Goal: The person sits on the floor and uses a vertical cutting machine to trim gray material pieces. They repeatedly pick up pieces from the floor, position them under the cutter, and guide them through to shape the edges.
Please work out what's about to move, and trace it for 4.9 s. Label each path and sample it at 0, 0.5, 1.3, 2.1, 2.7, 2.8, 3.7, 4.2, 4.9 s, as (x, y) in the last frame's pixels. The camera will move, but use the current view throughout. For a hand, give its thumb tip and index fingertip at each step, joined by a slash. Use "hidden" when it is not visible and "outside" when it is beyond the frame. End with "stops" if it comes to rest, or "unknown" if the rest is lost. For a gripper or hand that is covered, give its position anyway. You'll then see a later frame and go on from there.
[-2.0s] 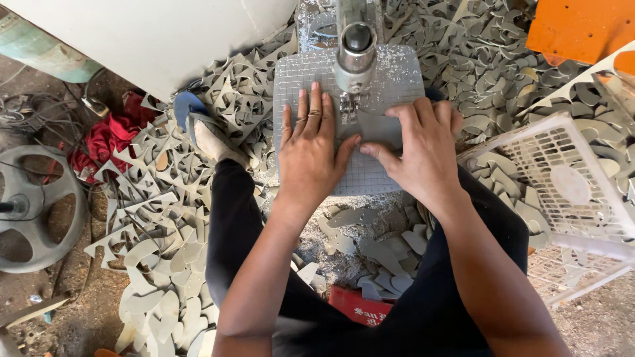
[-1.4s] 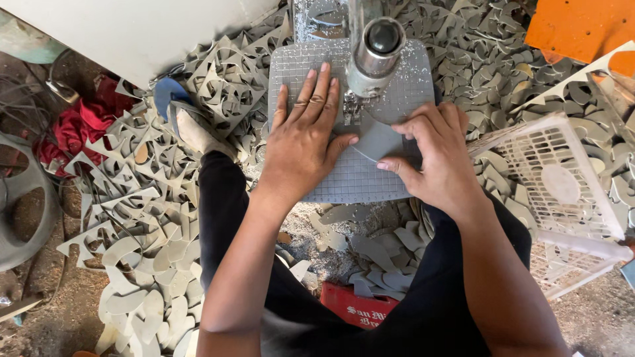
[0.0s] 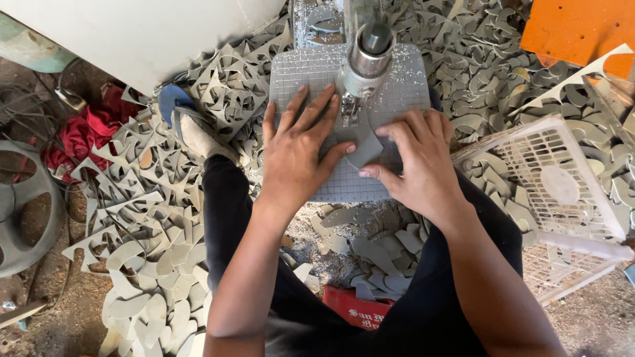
curved gray sheet piece: (361, 139) (357, 140) (360, 133) (367, 120) (368, 116) (368, 114) (369, 110) (372, 107) (376, 102)
left hand: (354, 151)/(336, 97) (348, 140)/(341, 90) (356, 163)/(334, 107) (351, 151)/(343, 104) (351, 146)/(343, 102) (350, 144)/(342, 103) (348, 138)/(338, 102) (347, 134)/(345, 104) (348, 127)/(349, 102)
right hand: (362, 173)/(382, 131) (350, 172)/(378, 98) (352, 171)/(383, 98) (355, 170)/(391, 97) (356, 168)/(392, 97) (356, 167)/(391, 98) (357, 162)/(392, 99) (357, 159)/(393, 100) (359, 159)/(397, 101)

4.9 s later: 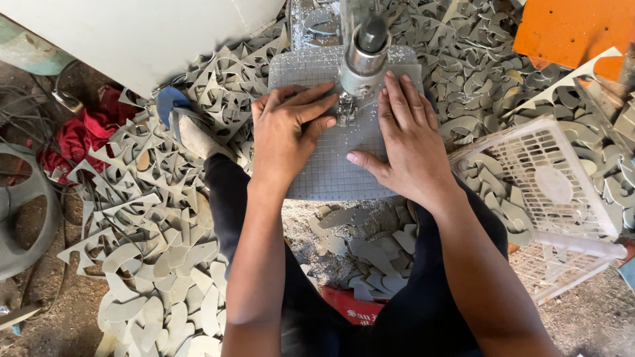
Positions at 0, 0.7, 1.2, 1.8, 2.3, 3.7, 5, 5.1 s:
curved gray sheet piece: (365, 95) (339, 84) (310, 135) (329, 160) hidden hidden hidden hidden
curved gray sheet piece: hidden hidden hidden hidden hidden (409, 181) (376, 152) (376, 152)
left hand: (337, 124)/(336, 97) (321, 101)/(320, 78) (324, 138)/(311, 119) (356, 224)/(356, 219) (361, 207)/(363, 195) (368, 207)/(359, 176) (359, 166)/(346, 142) (359, 166)/(345, 142)
right hand: (350, 158)/(388, 94) (347, 147)/(379, 82) (431, 101)/(476, 61) (367, 222)/(358, 189) (542, 268)/(585, 237) (407, 179)/(414, 159) (393, 175)/(398, 154) (392, 174)/(398, 153)

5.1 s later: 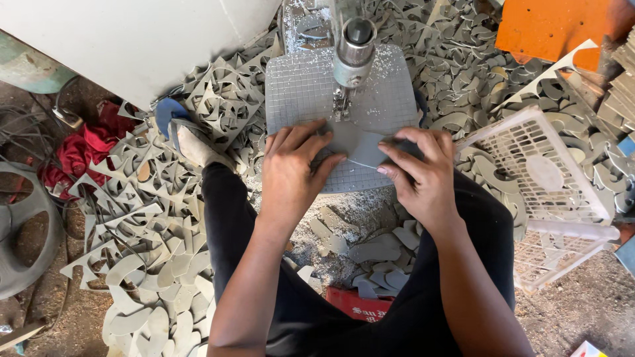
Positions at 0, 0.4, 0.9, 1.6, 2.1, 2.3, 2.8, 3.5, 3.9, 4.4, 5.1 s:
curved gray sheet piece: (359, 147) (359, 146) (360, 145) (359, 142) (358, 142) (357, 142) (353, 139) (352, 136) (352, 135) (350, 133) (352, 142)
left hand: (342, 160)/(328, 137) (343, 159)/(328, 134) (343, 158)/(328, 135) (341, 155)/(326, 131) (340, 151)/(329, 124) (350, 154)/(329, 121) (357, 154)/(325, 114) (353, 147)/(324, 107) (350, 145)/(326, 100) (346, 140)/(330, 95) (340, 139)/(323, 107)
right hand: (378, 168)/(381, 147) (376, 166)/(381, 145) (377, 166)/(382, 145) (376, 163)/(384, 152) (373, 163)/(382, 156) (371, 163)/(380, 157) (365, 161)/(376, 156) (360, 155)/(376, 150) (357, 155)/(371, 146) (348, 151)/(367, 149) (353, 162)/(377, 132)

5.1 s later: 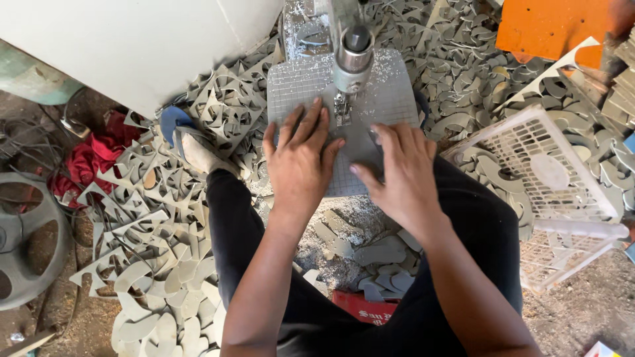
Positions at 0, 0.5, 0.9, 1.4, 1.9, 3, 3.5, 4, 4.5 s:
curved gray sheet piece: (352, 145) (352, 144) (350, 144) (348, 144) (347, 146) (344, 136) (333, 130) (330, 124) (331, 116)
left hand: (341, 143)/(323, 111) (341, 140)/(326, 110) (336, 134)/(327, 105) (337, 135)/(325, 106) (363, 173)/(324, 115) (341, 168)/(323, 113) (321, 159)/(307, 113) (311, 151)/(297, 113) (305, 136)/(290, 104)
right hand: (354, 165)/(377, 135) (358, 166)/(379, 157) (350, 163)/(370, 159) (347, 159)/(367, 158) (370, 160)/(372, 127) (373, 136)/(365, 106) (375, 142)/(368, 114) (373, 146)/(366, 118) (371, 151)/(364, 123)

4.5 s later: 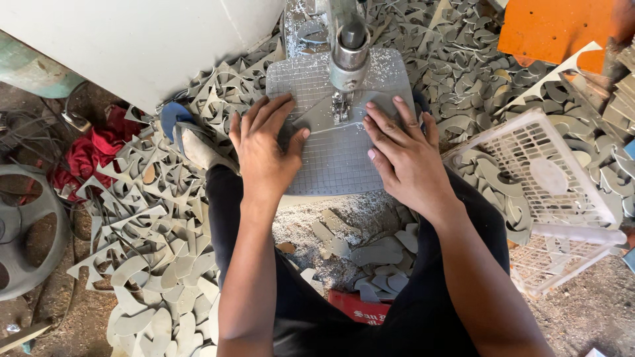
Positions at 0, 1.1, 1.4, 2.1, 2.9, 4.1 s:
curved gray sheet piece: (332, 114) (332, 104) (331, 91) (299, 142) (358, 192) hidden
left hand: (306, 134)/(292, 102) (308, 110)/(308, 92) (299, 101)/(314, 85) (332, 208)/(342, 193) (322, 190)/(313, 165) (332, 151)/(327, 151)
right hand: (372, 151)/(366, 122) (364, 158)/(366, 126) (362, 137)/(368, 102) (363, 200)/(367, 162) (397, 185)/(394, 166) (334, 235)/(341, 228)

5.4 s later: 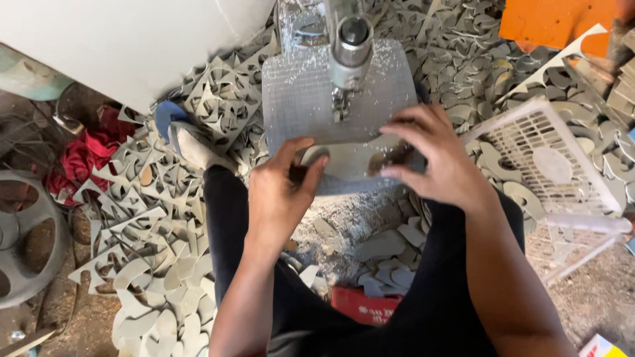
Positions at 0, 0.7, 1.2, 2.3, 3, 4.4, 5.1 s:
curved gray sheet piece with stained underside: (352, 161) (395, 172) (366, 165) (355, 141) (354, 139) (349, 137) (349, 135)
left hand: (324, 163)/(310, 145) (349, 172)/(339, 158) (345, 167)/(341, 162) (352, 163)/(328, 130) (350, 159)/(328, 128) (344, 159)/(324, 117) (347, 146)/(318, 110)
right hand: (382, 176)/(380, 132) (378, 183)/(371, 161) (385, 181)/(385, 140) (375, 169)/(373, 133) (371, 166)/(374, 130) (357, 160)/(373, 132) (354, 154)/(371, 126)

